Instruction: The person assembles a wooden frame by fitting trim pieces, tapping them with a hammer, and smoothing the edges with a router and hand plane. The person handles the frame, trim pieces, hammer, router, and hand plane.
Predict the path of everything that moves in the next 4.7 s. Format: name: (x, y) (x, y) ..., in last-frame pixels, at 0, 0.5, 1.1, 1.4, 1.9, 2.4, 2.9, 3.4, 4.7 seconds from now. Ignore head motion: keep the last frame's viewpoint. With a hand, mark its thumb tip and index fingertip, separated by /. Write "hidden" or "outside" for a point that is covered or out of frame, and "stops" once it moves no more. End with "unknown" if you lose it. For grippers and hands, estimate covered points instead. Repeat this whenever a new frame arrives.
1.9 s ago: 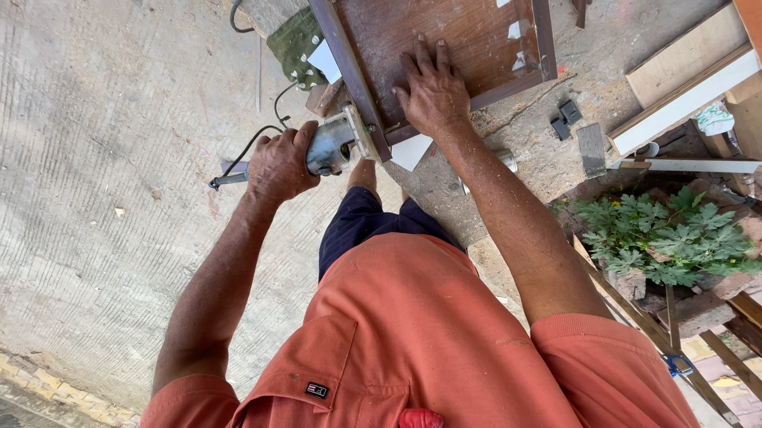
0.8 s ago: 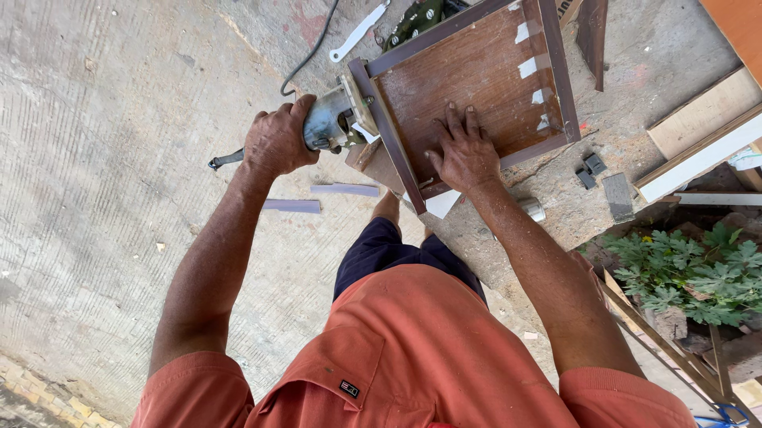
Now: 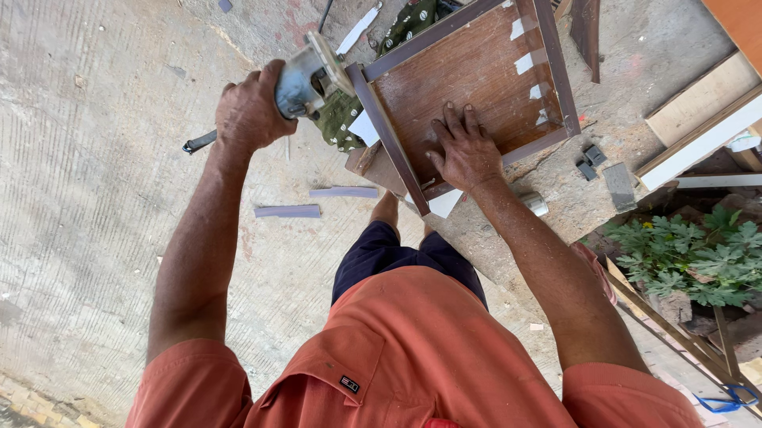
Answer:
blue and silver trim router: (293, 89) (330, 200) (355, 239) (336, 244) (330, 249) (352, 249) (352, 251) (346, 245) (332, 222)
brown wooden drawer frame: (462, 90) (459, 110) (460, 89) (474, 64) (546, 110) (521, 144) (516, 147) (512, 145) (519, 164)
left hand: (292, 120)/(280, 61) (325, 222)/(318, 179) (362, 263)/(343, 222) (348, 266)/(318, 226) (335, 272)/(310, 229) (345, 274)/(339, 224) (344, 276)/(343, 226) (338, 278)/(339, 219) (324, 262)/(324, 191)
right hand: (428, 154)/(437, 121) (425, 144)/(439, 113) (445, 171)/(436, 139) (441, 130)/(429, 91) (446, 118)/(462, 94) (437, 151)/(455, 126) (430, 157)/(448, 132) (428, 157)/(443, 128) (428, 177)/(443, 146)

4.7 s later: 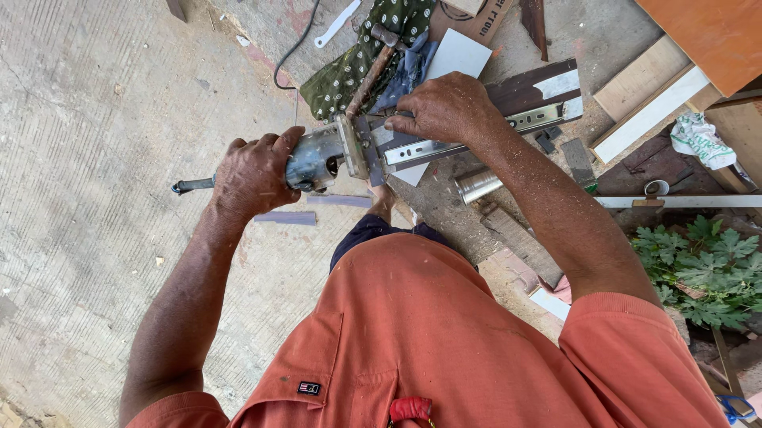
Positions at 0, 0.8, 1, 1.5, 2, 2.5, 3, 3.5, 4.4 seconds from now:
blue and silver trim router: (305, 162) (301, 153) (300, 151) (298, 146) (298, 143) (286, 154) (302, 107) (299, 101) (313, 104)
brown wooden drawer frame: (470, 121) (469, 124) (468, 125) (468, 127) (468, 128) (481, 130) (485, 137) (465, 118) (454, 124)
left hand: (294, 200)/(299, 131) (290, 190)/(295, 122) (289, 189)/(293, 120) (287, 184)/(294, 116) (286, 182)/(293, 113) (287, 171)/(281, 123) (285, 121)/(311, 78) (292, 118)/(327, 82) (295, 106)/(339, 91)
right hand: (390, 126)/(408, 109) (391, 132)/(410, 117) (391, 133)/(409, 117) (393, 135)/(409, 114) (393, 135)/(406, 116) (411, 142)/(437, 104) (450, 120)/(484, 104) (407, 130)/(436, 113) (398, 134)/(428, 115)

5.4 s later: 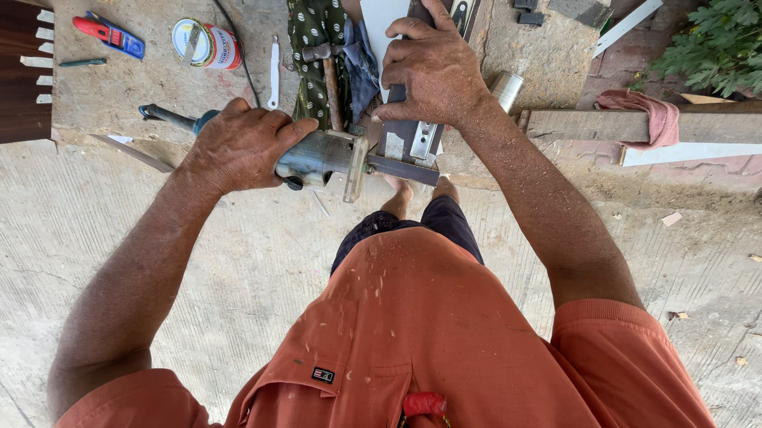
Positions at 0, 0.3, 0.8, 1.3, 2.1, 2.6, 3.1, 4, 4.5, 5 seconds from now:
blue and silver trim router: (298, 152) (297, 150) (299, 145) (302, 131) (303, 141) (304, 152) (305, 149) (309, 146) (309, 164) (319, 204)
left hand: (280, 185)/(311, 122) (279, 183)/(311, 119) (279, 182)/(312, 113) (285, 167)/(312, 103) (296, 167)/(316, 109) (292, 180)/(314, 123) (300, 177)/(317, 117) (298, 171)/(319, 113) (300, 190)/(309, 129) (321, 230)/(300, 182)
right hand: (381, 121)/(398, 89) (380, 120)/(395, 89) (380, 118)/(396, 91) (381, 119)/(393, 87) (385, 69)/(403, 75) (383, 67)/(403, 76) (385, 67)/(405, 76) (389, 68)/(404, 72) (391, 66)/(405, 67) (376, 76)/(391, 77)

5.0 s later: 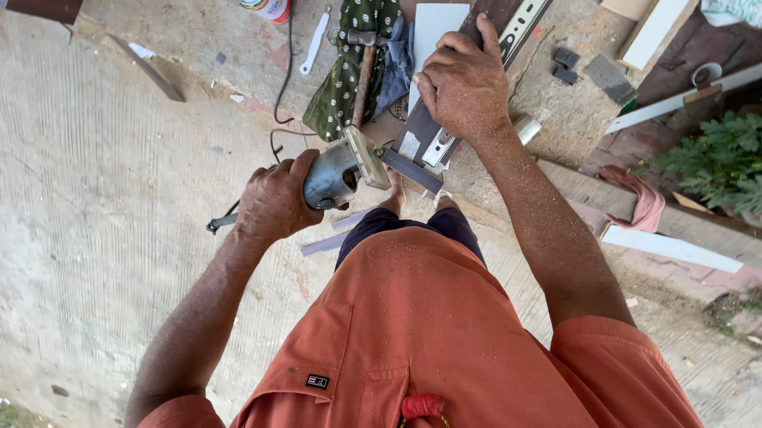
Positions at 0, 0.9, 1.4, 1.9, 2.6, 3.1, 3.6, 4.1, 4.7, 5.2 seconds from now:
blue and silver trim router: (324, 180) (350, 236) (347, 242) (300, 219) (297, 233) (306, 228) (296, 229) (312, 227) (353, 193) (329, 215)
brown wooden drawer frame: (462, 86) (431, 101) (421, 89) (431, 92) (494, 98) (501, 107) (449, 78) (455, 81) (471, 79) (419, 80)
left hand: (317, 205)/(312, 152) (363, 266)/(328, 216) (366, 273)/(330, 220) (309, 252)/(283, 202) (307, 257)/(289, 224) (313, 255)/(295, 220) (308, 252)/(285, 222) (322, 248)/(301, 217) (354, 215)/(345, 184) (332, 238)/(323, 208)
right hand: (422, 76)/(435, 82) (380, 93)/(396, 96) (371, 88)/(385, 91) (383, 98)/(397, 97) (507, 53)/(611, 14) (532, 110)/(609, 50) (496, 99)/(527, 52) (490, 57)/(559, 12) (426, 55)/(465, 12) (387, 68)/(418, 19)

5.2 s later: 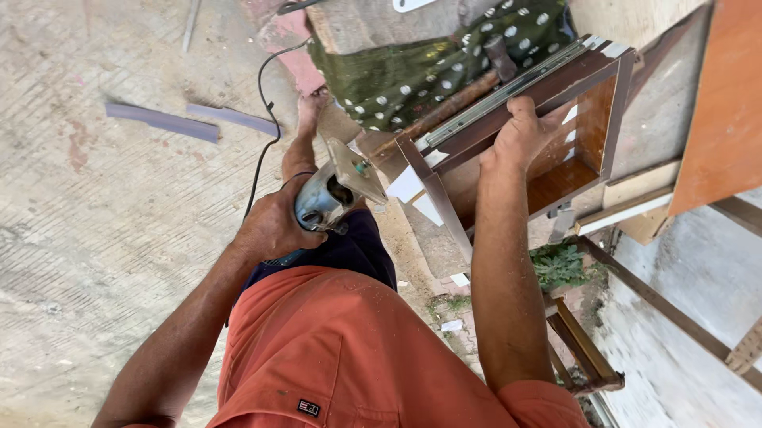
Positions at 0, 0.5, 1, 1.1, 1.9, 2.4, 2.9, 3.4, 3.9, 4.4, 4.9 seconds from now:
blue and silver trim router: (321, 202) (320, 195) (347, 203) (349, 204) (343, 201) (340, 190) (336, 179) (335, 174) (308, 188) (312, 215) (342, 249)
brown wooden drawer frame: (519, 145) (511, 141) (514, 145) (512, 146) (505, 145) (508, 145) (507, 146) (506, 145) (503, 134) (513, 139) (513, 139)
left hand: (320, 242)/(310, 180) (314, 233)/(309, 170) (338, 239)/(336, 182) (339, 241)/(337, 184) (334, 241)/(328, 180) (331, 227)/(325, 169) (328, 215)/(323, 158) (323, 208)/(322, 154) (308, 229)/(298, 171) (328, 221)/(328, 201) (302, 220)/(330, 242)
right hand: (509, 107)/(566, 86) (508, 125)/(542, 97) (462, 129)/(520, 106) (461, 129)/(519, 105) (457, 129)/(512, 106) (457, 133)/(510, 108) (456, 135)/(511, 110) (460, 133)/(511, 109) (457, 115)/(505, 90) (356, 279)/(356, 270) (326, 329)/(337, 382)

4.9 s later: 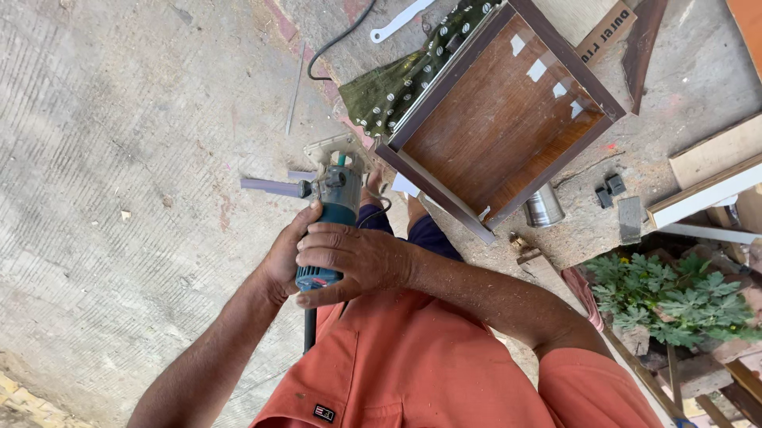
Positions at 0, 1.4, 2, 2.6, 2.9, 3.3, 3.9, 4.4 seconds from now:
blue and silver trim router: (331, 220) (318, 120) (325, 157) (328, 156) (327, 166) (328, 175) (330, 168) (332, 158)
brown wooden drawer frame: (498, 119) (439, 164) (436, 162) (436, 166) (437, 167) (439, 166) (440, 170) (448, 163)
left hand: (307, 204)/(340, 229) (362, 143)/(351, 121) (346, 181)/(348, 127) (348, 182)/(347, 129) (346, 193)/(342, 138) (346, 202)/(340, 150) (349, 192)/(346, 143) (354, 188)/(350, 132)
right hand: (314, 283)/(295, 302) (423, 187)/(450, 165) (423, 191)/(437, 184) (426, 195)/(437, 187) (423, 196)/(437, 186) (423, 197)/(436, 186) (423, 198)/(434, 192) (426, 194)/(444, 184)

